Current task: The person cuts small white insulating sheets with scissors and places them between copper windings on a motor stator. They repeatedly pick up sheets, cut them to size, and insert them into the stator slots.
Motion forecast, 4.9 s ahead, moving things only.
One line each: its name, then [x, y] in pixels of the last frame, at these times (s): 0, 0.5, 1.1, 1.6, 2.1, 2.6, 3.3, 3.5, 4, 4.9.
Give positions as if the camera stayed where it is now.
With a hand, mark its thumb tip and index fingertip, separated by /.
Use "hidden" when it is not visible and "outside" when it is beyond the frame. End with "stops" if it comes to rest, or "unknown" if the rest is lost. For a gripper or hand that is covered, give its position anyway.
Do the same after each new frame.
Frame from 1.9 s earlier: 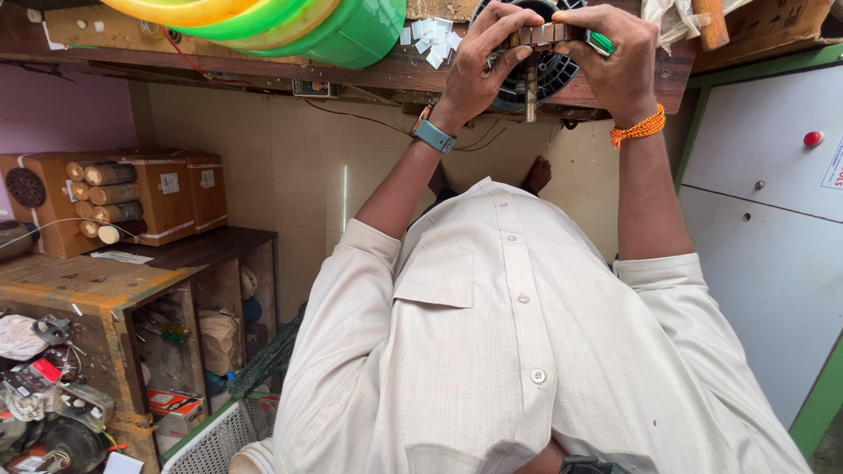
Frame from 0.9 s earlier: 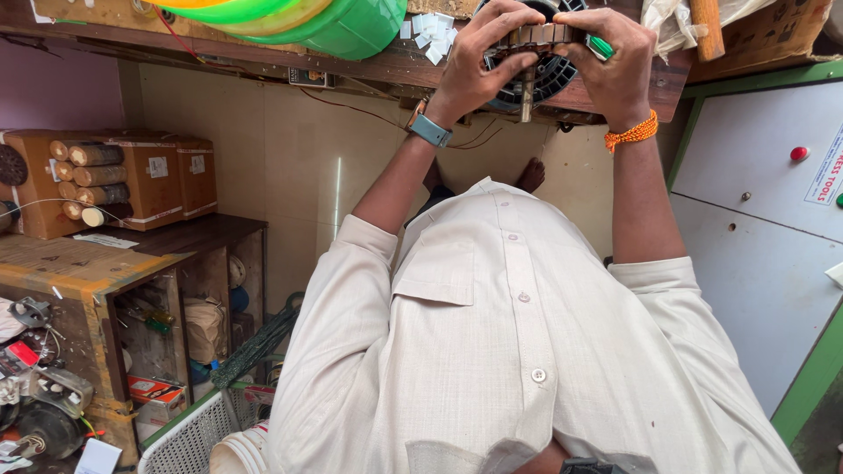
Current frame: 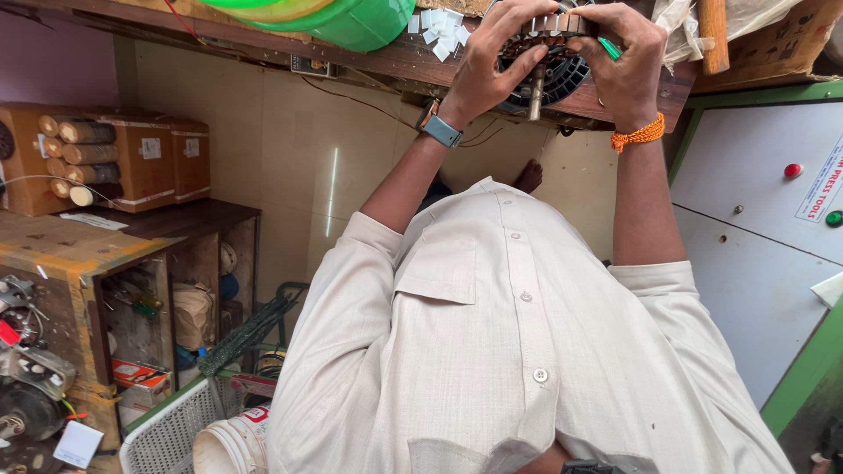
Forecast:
motor stator with copper windings and shaft: [548, 26] [553, 36] [560, 42] [559, 77] [561, 71] [556, 75] [561, 71] [556, 70] [556, 69] [537, 25]
left hand: [543, 49]/[548, 8] [549, 50]/[548, 13] [559, 62]/[548, 39] [553, 93]/[559, 62] [553, 85]/[549, 62] [547, 96]/[555, 68] [549, 95]/[563, 61] [547, 95]/[559, 57] [546, 90]/[560, 51] outside
right hand: [567, 38]/[579, 12] [569, 50]/[583, 19] [582, 54]/[599, 27] [570, 82]/[588, 53] [571, 77]/[589, 49] [574, 87]/[589, 54] [580, 74]/[590, 52] [574, 75]/[587, 51] [571, 72]/[586, 49] [533, 58]/[550, 29]

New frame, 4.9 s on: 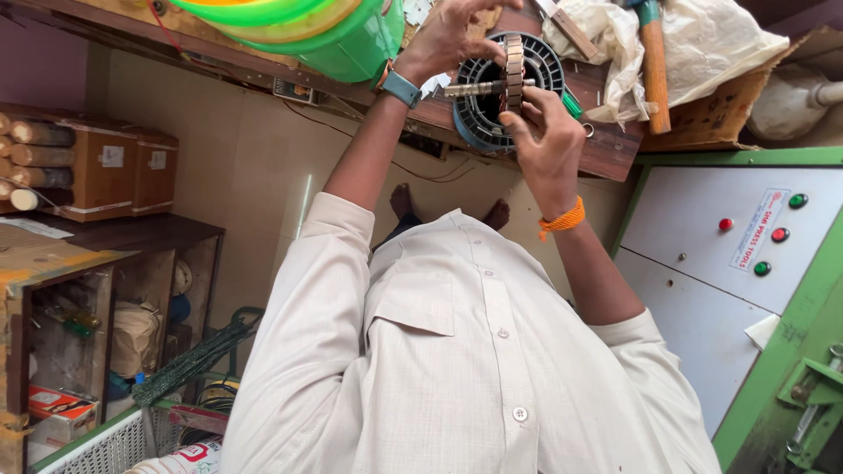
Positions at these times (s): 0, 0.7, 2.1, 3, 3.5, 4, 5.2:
motor stator with copper windings and shaft: [514, 86] [477, 53] [504, 64] [503, 66] [493, 71] [492, 70] [479, 66]
left hand: [513, 58]/[514, 5] [493, 102]/[454, 20] [517, 124]/[474, 37] [521, 142]/[493, 48] [505, 79]/[508, 68] [509, 81]/[513, 68] [504, 156]/[505, 133]
right hand: [510, 113]/[525, 90] [488, 55]/[490, 44] [526, 83]/[527, 62] [545, 127]/[531, 74] [527, 99]/[530, 62] [522, 121]/[537, 78] [508, 144]/[519, 140]

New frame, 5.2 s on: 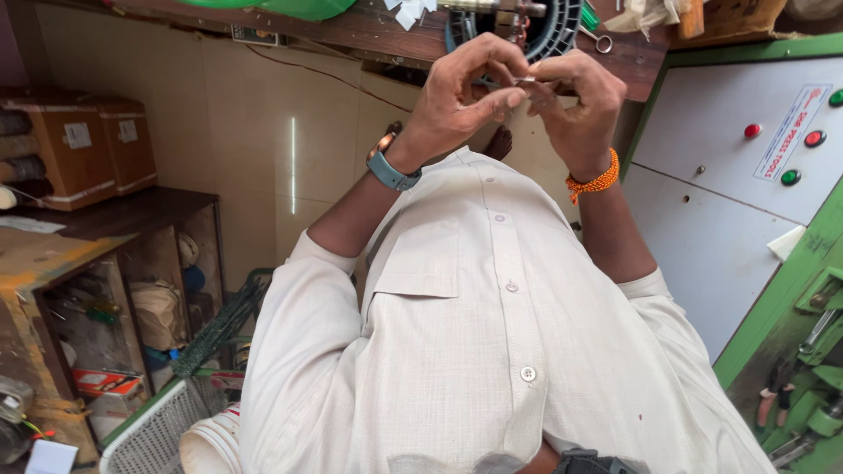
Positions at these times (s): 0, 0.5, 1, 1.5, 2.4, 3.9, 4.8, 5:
steel scissors: [589, 34] [589, 34] [589, 34] [589, 34] [537, 33] [519, 130] [567, 64] [539, 67]
small white insulating sheet: [528, 79] [515, 103] [490, 112] [467, 89] [483, 82] [508, 86] [462, 48] [454, 62]
left hand: [520, 97]/[519, 68] [511, 125]/[516, 90] [488, 135]/[483, 120] [472, 101]/[470, 85] [480, 94]/[486, 81] [506, 75]/[507, 83] [455, 52]/[467, 47] [445, 63]/[453, 60]
right hand: [522, 78]/[534, 71] [522, 99]/[526, 87] [498, 111]/[502, 102] [480, 101]/[479, 90] [553, 54]/[567, 30] [508, 206]/[498, 171] [537, 118]/[548, 83] [527, 114]/[553, 78]

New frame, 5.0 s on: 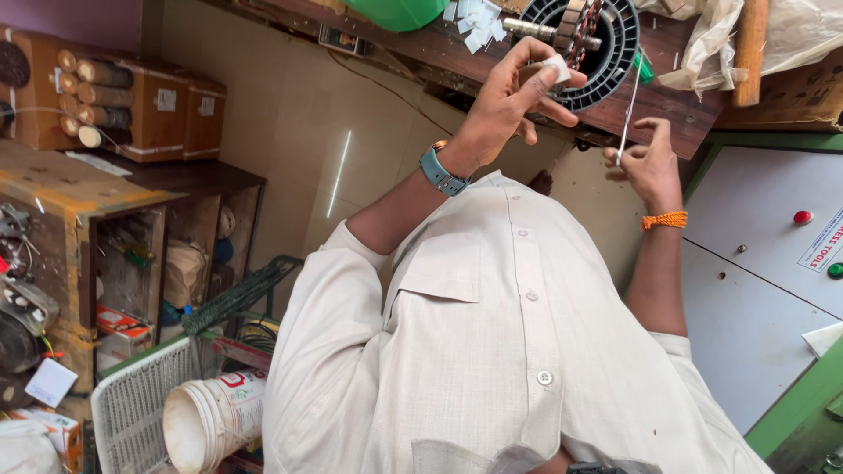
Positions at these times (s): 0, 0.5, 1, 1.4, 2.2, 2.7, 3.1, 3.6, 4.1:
steel scissors: [634, 99] [648, 93] [591, 110] [590, 118] [671, 81] [607, 97] [626, 71] stops
small white insulating sheet: [557, 70] [560, 74] [585, 70] [585, 81] [575, 46] [535, 108] [565, 140] [566, 147] [578, 126]
left hand: [548, 69]/[555, 69] [552, 78]/[562, 73] [579, 65]/[586, 57] [585, 70]/[588, 73] [567, 52]/[575, 46] [532, 108]/[533, 107] [555, 135]/[560, 135] [563, 166]/[571, 133] [571, 132]/[564, 128]
right hand: [606, 148]/[640, 118] [607, 145]/[619, 110] [565, 195]/[550, 144] [568, 203]/[556, 157] [608, 139]/[626, 117] [601, 122]/[608, 106] [583, 139]/[585, 124] [573, 141]/[582, 140] [566, 141]/[583, 124]

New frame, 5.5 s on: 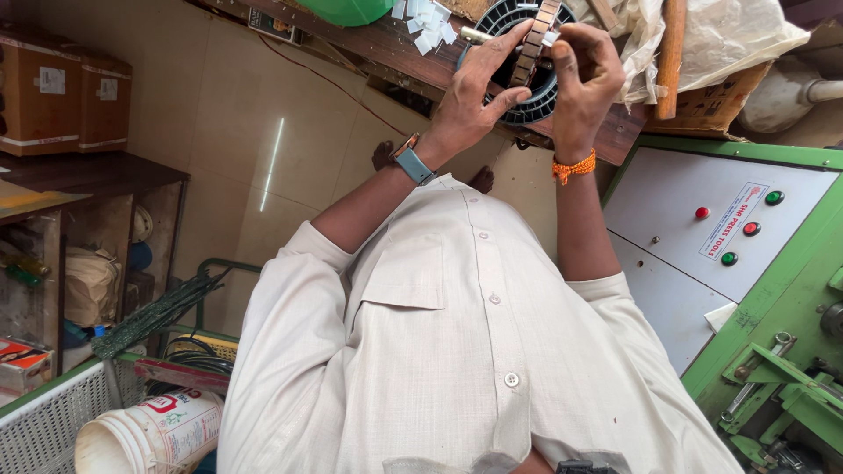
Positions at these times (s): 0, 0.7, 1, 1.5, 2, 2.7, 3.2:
motor stator with copper windings and shaft: [537, 45] [539, 45] [534, 47] [535, 46] [564, 61] [565, 60] [567, 67]
left hand: [532, 98]/[522, 23] [531, 104]/[522, 28] [540, 100]/[531, 26] [545, 95]/[539, 12] [582, 105]/[580, 16] [592, 123]/[596, 34] [583, 132]/[583, 45]
right hand: [554, 45]/[559, 31] [556, 45]/[563, 40] [561, 42]/[561, 35] [565, 37]/[565, 33] [606, 44]/[606, 39] [624, 59]/[623, 55] [618, 88]/[620, 62]

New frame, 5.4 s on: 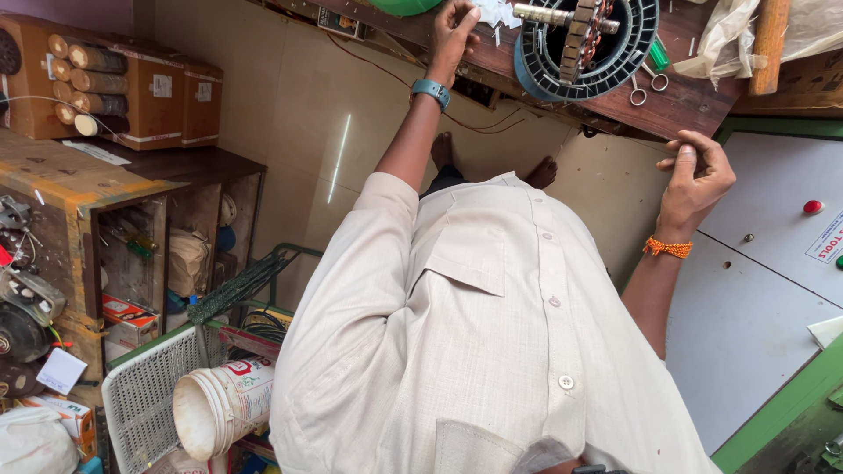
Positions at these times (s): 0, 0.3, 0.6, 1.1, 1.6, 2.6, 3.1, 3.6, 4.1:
steel scissors: [640, 72] [640, 72] [640, 72] [640, 72] [640, 72] [640, 72] [639, 69] [699, 133] [609, 119]
small white insulating sheet: hidden hidden [499, 77] [522, 96] [560, 119] [561, 130] [554, 111] [551, 77] [585, 67]
right hand: [688, 146]/[681, 132] [686, 152]/[678, 140] [687, 160]/[679, 146] [594, 161]/[588, 148] [567, 114]/[570, 96] [598, 124]/[606, 124] [631, 100]/[649, 82] [614, 179]/[611, 145] [571, 215]/[531, 168]

